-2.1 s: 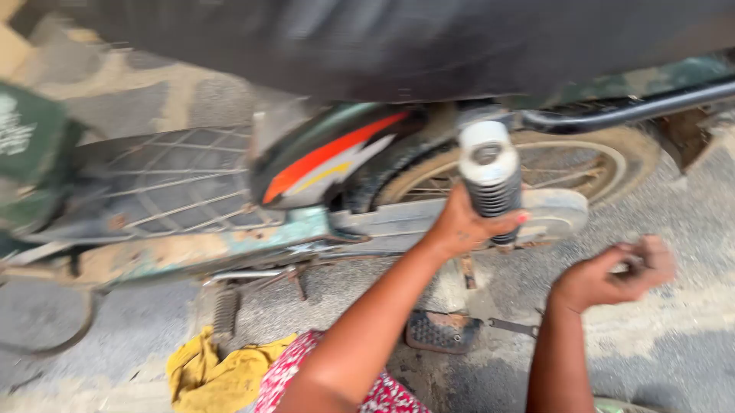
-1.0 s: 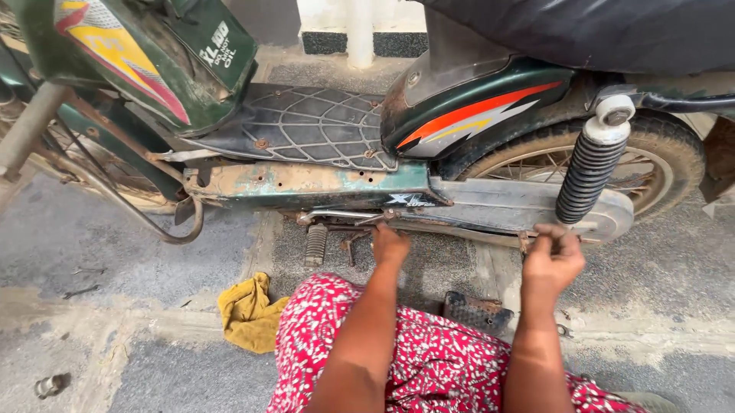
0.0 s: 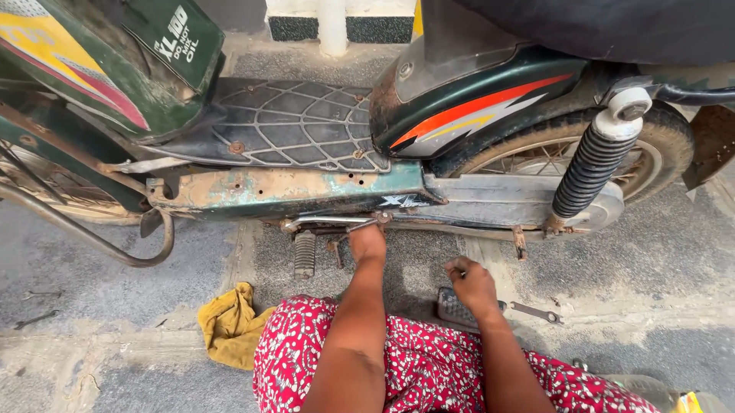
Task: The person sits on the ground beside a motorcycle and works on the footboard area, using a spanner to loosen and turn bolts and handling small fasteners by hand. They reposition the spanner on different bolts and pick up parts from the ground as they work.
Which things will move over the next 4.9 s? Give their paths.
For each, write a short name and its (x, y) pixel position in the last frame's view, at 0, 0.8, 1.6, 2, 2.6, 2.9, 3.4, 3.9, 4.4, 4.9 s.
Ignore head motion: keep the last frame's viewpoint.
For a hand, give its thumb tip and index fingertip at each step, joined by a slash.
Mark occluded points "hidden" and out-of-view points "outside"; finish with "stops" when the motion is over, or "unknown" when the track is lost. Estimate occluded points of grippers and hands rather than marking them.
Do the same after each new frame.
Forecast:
left hand: (382, 219)/(374, 224) (408, 259)/(410, 246) (336, 236)/(338, 212) (329, 238)/(330, 213) (306, 231)/(305, 212) (303, 219)/(302, 199) (317, 244)/(302, 192) stops
right hand: (452, 270)/(448, 266) (445, 296)/(449, 289) (407, 231)/(404, 234) stops

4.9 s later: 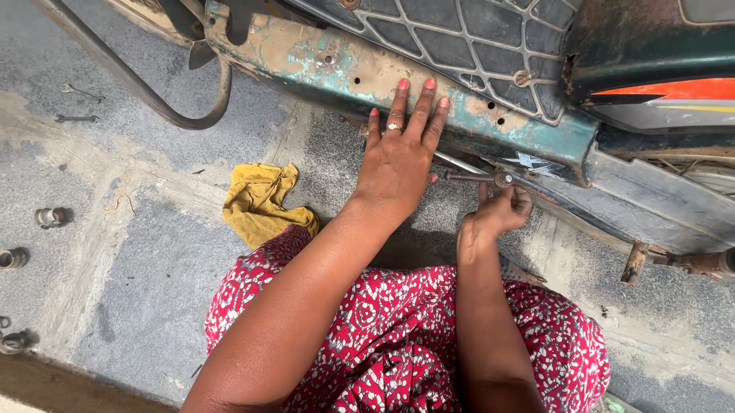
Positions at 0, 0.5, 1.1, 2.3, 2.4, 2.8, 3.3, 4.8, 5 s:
right hand: (515, 186)/(516, 186) (513, 184)/(503, 177) (515, 185)/(502, 176) (513, 184)/(506, 177) (510, 184)/(508, 178) (513, 184)/(497, 175) (509, 180)/(505, 177) (513, 185)/(495, 178) (511, 183)/(498, 178)

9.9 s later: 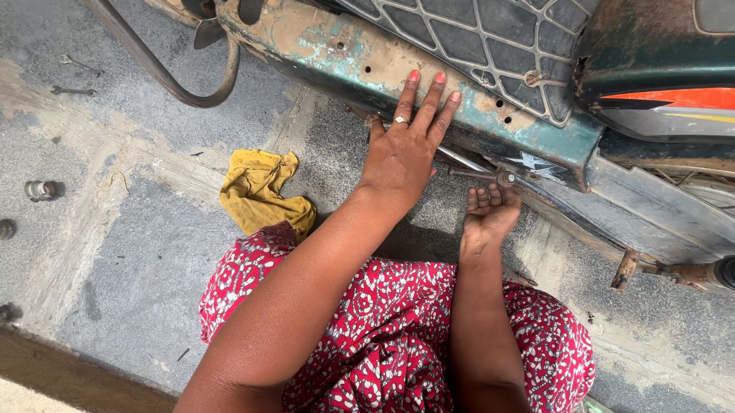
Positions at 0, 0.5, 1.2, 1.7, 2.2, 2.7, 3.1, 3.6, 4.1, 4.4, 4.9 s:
left hand: (433, 171)/(456, 92) (432, 169)/(458, 93) (432, 171)/(457, 94) (430, 170)/(457, 97) (429, 170)/(458, 93) (437, 178)/(460, 89) (436, 171)/(453, 84) (434, 176)/(458, 84) (440, 180)/(460, 81) (442, 183)/(461, 85) (460, 160)/(446, 76)
right hand: (514, 190)/(501, 183) (522, 192)/(503, 184) (521, 193)/(502, 183) (510, 184)/(513, 188) (508, 193)/(506, 191) (562, 228)/(556, 225) (701, 318)/(696, 311) (540, 334)/(540, 338) (531, 334)/(535, 338) (585, 316)/(580, 318) (610, 235)/(611, 220)

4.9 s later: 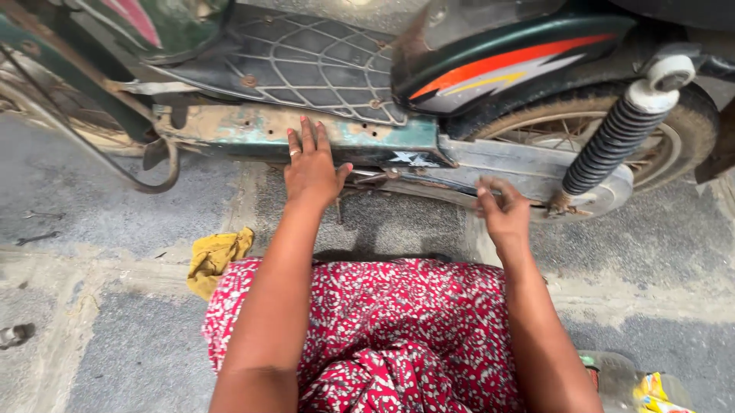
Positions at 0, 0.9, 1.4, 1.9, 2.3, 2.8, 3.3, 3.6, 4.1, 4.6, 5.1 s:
worn green metal side cover: (304, 135) (298, 148) (284, 145) (301, 147) (318, 143) (318, 147) (323, 145) (324, 147) (326, 145) (322, 148) (320, 152)
left hand: (353, 172)/(320, 122) (257, 133)/(240, 165) (234, 118)/(220, 129) (229, 122)/(218, 125) (234, 144)/(235, 166) (222, 138)/(243, 148) (223, 128)/(236, 146) (207, 130)/(230, 141) (200, 144)/(229, 146) (209, 127)/(227, 144) (203, 130)/(221, 149)
right hand: (481, 190)/(480, 181) (365, 115)/(378, 99) (376, 113)/(389, 110) (385, 64)/(389, 62) (452, 146)/(452, 145) (440, 165)/(449, 157) (448, 157)/(451, 156) (449, 160)/(454, 156) (452, 156)/(453, 159) (452, 156)/(453, 159) (455, 166)/(456, 169)

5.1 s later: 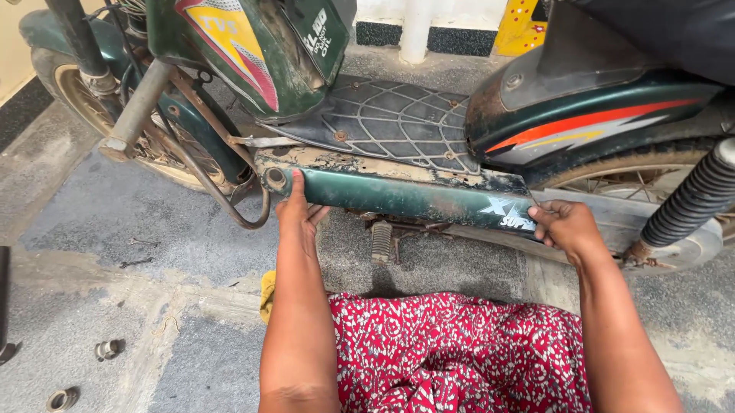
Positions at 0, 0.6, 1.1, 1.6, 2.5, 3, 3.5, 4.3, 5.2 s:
worn green metal side cover: (397, 193) (479, 214) outside outside outside outside outside outside hidden
small dark spanner: hidden hidden hidden (602, 338) (602, 338) (602, 338) (602, 338) (580, 333) hidden
left hand: (297, 170)/(306, 186) (324, 166)/(344, 174) (600, 264)/(588, 249) outside (590, 312)/(585, 292) (469, 257)/(463, 249) (441, 256)/(437, 248) (431, 250)/(426, 243) (419, 209)/(417, 201)
right hand: (530, 211)/(529, 214) (621, 306)/(625, 297) outside outside outside outside outside/(573, 411) (570, 366)/(575, 344) (578, 366)/(578, 369)

